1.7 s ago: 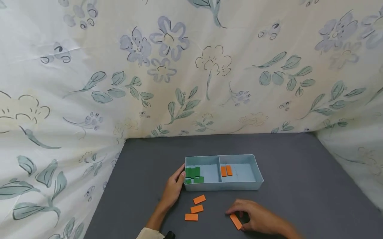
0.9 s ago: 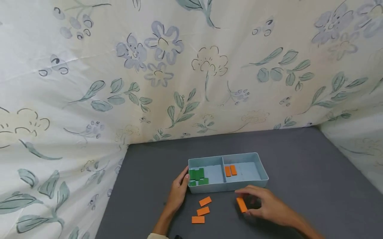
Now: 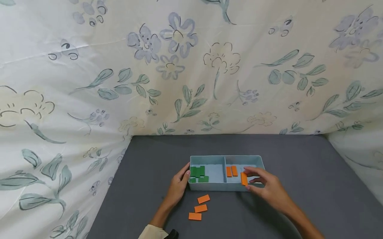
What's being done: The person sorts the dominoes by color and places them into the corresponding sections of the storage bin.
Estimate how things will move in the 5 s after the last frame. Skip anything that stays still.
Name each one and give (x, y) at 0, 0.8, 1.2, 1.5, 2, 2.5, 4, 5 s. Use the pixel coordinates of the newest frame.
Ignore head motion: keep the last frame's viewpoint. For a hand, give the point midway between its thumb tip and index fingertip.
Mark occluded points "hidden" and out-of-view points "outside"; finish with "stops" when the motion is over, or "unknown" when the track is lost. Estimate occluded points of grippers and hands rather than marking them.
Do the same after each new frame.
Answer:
orange domino: (244, 179) (243, 170) stops
right hand: (245, 178) (245, 169) (243, 169) (242, 169) (242, 170) (242, 169) (209, 201) (205, 208)

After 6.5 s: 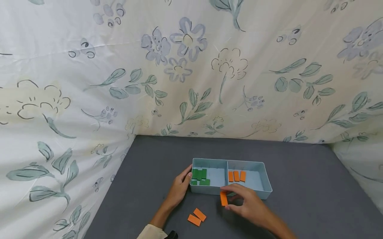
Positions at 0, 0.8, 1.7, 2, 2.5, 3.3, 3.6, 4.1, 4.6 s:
orange domino: (224, 199) (235, 179) (233, 182) (233, 183) (230, 187) stops
right hand: (224, 198) (236, 178) (234, 182) (234, 182) (233, 181) (221, 192) (212, 202) (204, 211) (198, 217)

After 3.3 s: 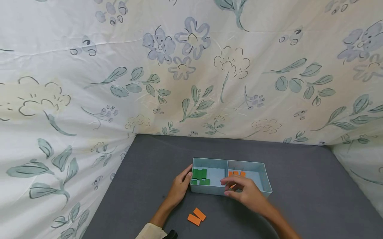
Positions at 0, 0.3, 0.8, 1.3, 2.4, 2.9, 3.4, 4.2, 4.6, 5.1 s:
orange domino: (200, 214) (200, 214) (200, 214) (200, 214) (205, 216) (216, 206) (231, 190) (238, 177) (239, 178) (238, 183)
right hand: (223, 189) (214, 199) (206, 208) (200, 214) (200, 216) (213, 206) (229, 190) (239, 175) (238, 176) (238, 182)

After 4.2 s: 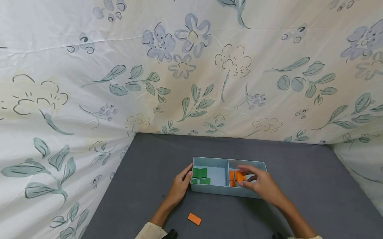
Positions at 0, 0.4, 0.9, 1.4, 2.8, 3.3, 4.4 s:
orange domino: (194, 219) (194, 219) (194, 219) (194, 219) (194, 219) (194, 220) (209, 213)
right hand: (239, 176) (239, 176) (238, 182) (238, 181) (203, 212) (194, 222) (206, 213)

